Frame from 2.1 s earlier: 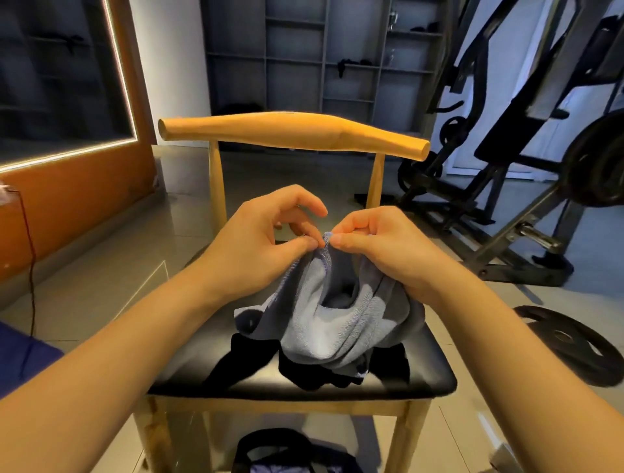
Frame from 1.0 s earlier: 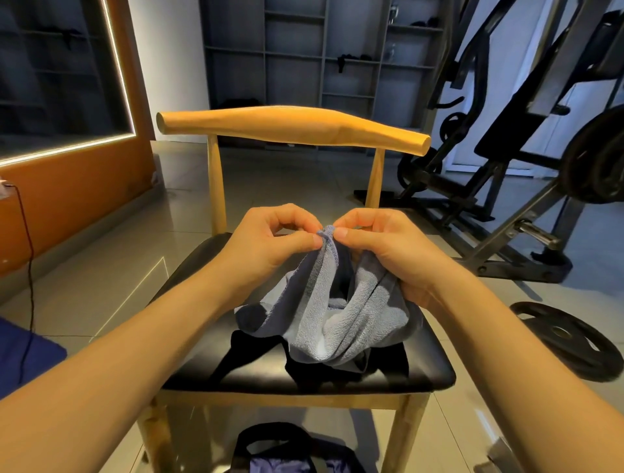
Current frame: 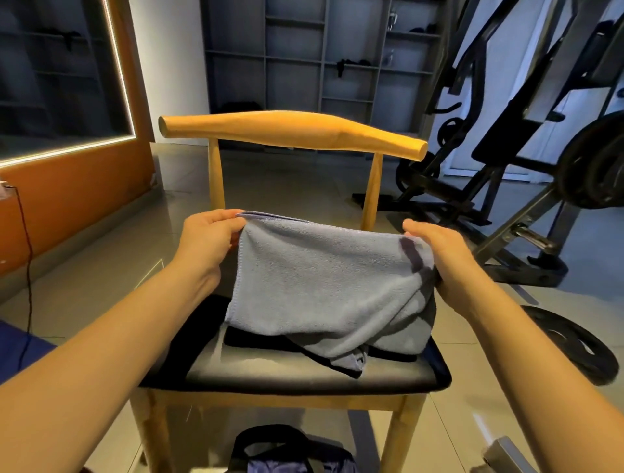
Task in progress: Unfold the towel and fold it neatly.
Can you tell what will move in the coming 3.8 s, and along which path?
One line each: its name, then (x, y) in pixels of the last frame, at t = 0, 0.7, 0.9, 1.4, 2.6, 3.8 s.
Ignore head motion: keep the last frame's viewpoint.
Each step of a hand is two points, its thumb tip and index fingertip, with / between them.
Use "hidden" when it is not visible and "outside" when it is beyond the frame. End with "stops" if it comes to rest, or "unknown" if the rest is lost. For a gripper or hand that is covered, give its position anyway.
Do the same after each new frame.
light blue towel: (330, 288) (319, 220) (315, 200) (302, 248) (294, 299) (300, 289)
left hand: (245, 223)/(250, 216) (171, 116)/(183, 105) (144, 60)/(157, 50) (133, 106)/(117, 107) (262, 238)/(258, 237) (322, 361)/(318, 327)
right hand: (399, 224)/(399, 244) (453, 118)/(444, 128) (445, 65)/(445, 70) (448, 112)/(424, 117) (354, 248)/(355, 245) (387, 346)/(387, 352)

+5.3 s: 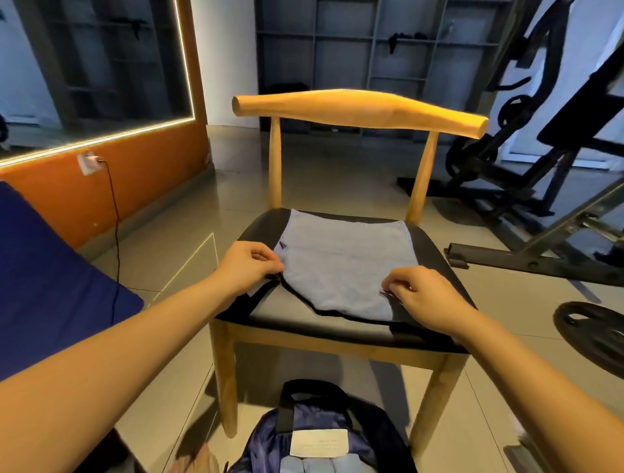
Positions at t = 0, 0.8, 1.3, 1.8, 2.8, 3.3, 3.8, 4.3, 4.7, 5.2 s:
light blue towel: (341, 263) (345, 264) (337, 266) (342, 265) (340, 272) (338, 278) (338, 277) (335, 280) stops
left hand: (283, 264)/(283, 264) (289, 235)/(290, 218) (271, 265)/(246, 278) (261, 281)/(254, 284) (264, 289)/(248, 294) (276, 263)/(253, 277) (281, 253)/(264, 248) (293, 229)/(281, 235) (292, 226)/(282, 222) (293, 226)/(278, 226)
right hand: (391, 280)/(381, 288) (392, 276)/(381, 287) (409, 271)/(405, 281) (426, 314)/(427, 314) (432, 312)/(430, 311) (428, 306)/(433, 314) (418, 299)/(425, 306) (405, 263)/(414, 275) (406, 262)/(412, 270) (407, 264)/(414, 270)

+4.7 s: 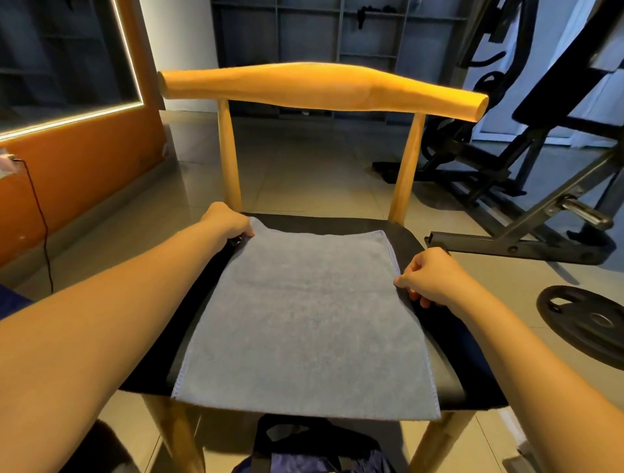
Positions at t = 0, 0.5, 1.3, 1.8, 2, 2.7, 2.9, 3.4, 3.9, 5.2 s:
light blue towel: (312, 310) (313, 310) (313, 319) (306, 327) (305, 328) (310, 284) (316, 266) (317, 279) (315, 273) (317, 273)
left hand: (255, 239)/(241, 234) (256, 237)/(238, 238) (214, 423)/(223, 382) (192, 395)/(201, 382) (187, 385)/(199, 380) (196, 219)/(207, 216) (223, 204)/(228, 204) (244, 245)/(242, 246) (244, 232)/(239, 247) (266, 266)/(246, 261)
right hand: (396, 281)/(404, 289) (397, 282)/(405, 289) (413, 366)/(435, 385) (428, 395)/(437, 401) (438, 389)/(432, 387) (440, 266)/(436, 277) (418, 228)/(412, 235) (393, 251)/(391, 260) (387, 252)/(390, 260) (368, 246)/(381, 251)

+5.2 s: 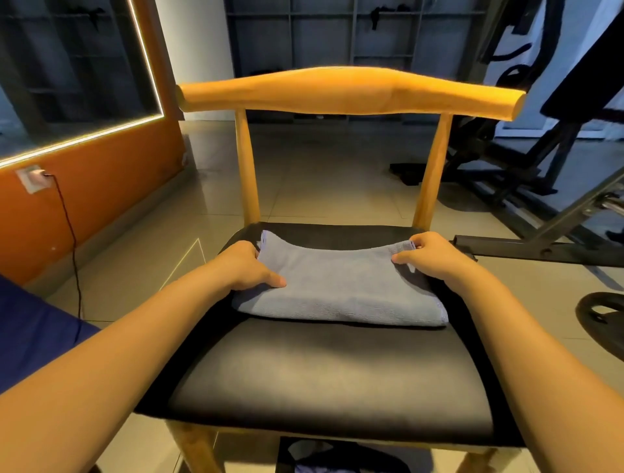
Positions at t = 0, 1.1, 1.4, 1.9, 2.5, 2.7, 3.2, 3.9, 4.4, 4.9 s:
light blue towel: (339, 286) (354, 293) (358, 300) (367, 297) (366, 302) (366, 309) (360, 316) stops
left hand: (287, 280)/(266, 274) (363, 384)/(341, 350) (357, 386)/(347, 355) (391, 372)/(357, 338) (359, 358)/(359, 345) (364, 361)/(363, 346) (333, 379)/(333, 366) (317, 343)/(295, 369) (324, 348)/(318, 350) (330, 359)/(324, 350)
right hand: (393, 257)/(407, 262) (426, 322)/(424, 320) (436, 334)/(436, 335) (438, 332)/(425, 332) (449, 334)/(446, 335) (403, 363)/(408, 334) (391, 371)/(389, 358) (406, 340)/(436, 364) (403, 347)/(417, 348) (415, 359)/(409, 351)

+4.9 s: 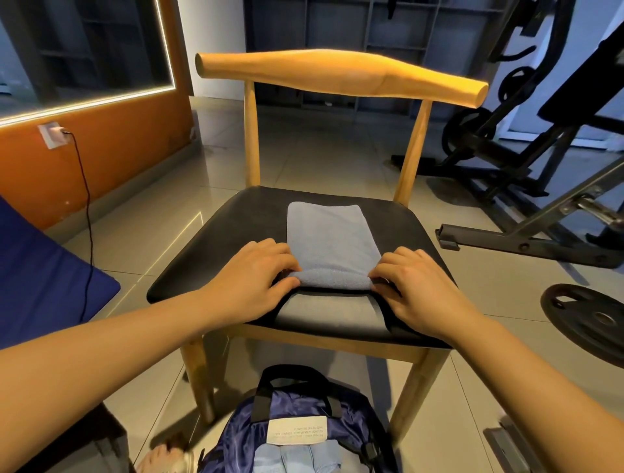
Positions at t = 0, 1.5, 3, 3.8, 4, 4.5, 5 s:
left hand: (303, 276)/(301, 273) (301, 245)/(294, 251) (303, 252)/(302, 252) (312, 225)/(303, 241) (314, 222)/(306, 233) (326, 243)/(294, 253) (324, 240)/(320, 235)
right hand: (369, 282)/(366, 280) (368, 256)/(375, 260) (366, 261)/(368, 268) (367, 233)/(374, 256) (367, 227)/(366, 238) (368, 227)/(366, 236) (376, 225)/(372, 229)

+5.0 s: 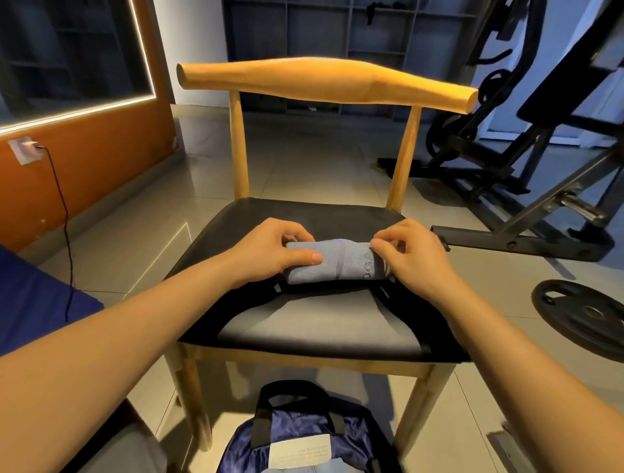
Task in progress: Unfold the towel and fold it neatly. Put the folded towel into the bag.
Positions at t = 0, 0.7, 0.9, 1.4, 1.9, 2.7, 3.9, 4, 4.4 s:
light blue towel: (336, 261) (356, 452) outside outside outside (350, 440) (336, 437) (337, 440) (343, 448)
navy blue duffel bag: (305, 437) (305, 437) (305, 437) outside outside outside outside stops
left hand: (322, 256)/(317, 250) (345, 400)/(343, 388) (336, 455)/(334, 442) (341, 451)/(335, 444) (339, 444)/(335, 436) (355, 381)/(353, 386) (353, 395)/(352, 395) (353, 398)/(353, 399) (358, 406)/(356, 411)
right hand: (374, 237)/(370, 241) (343, 441)/(338, 407) outside outside outside (366, 448)/(366, 452) (349, 436)/(352, 422) (348, 439)/(355, 423) (358, 445)/(365, 441)

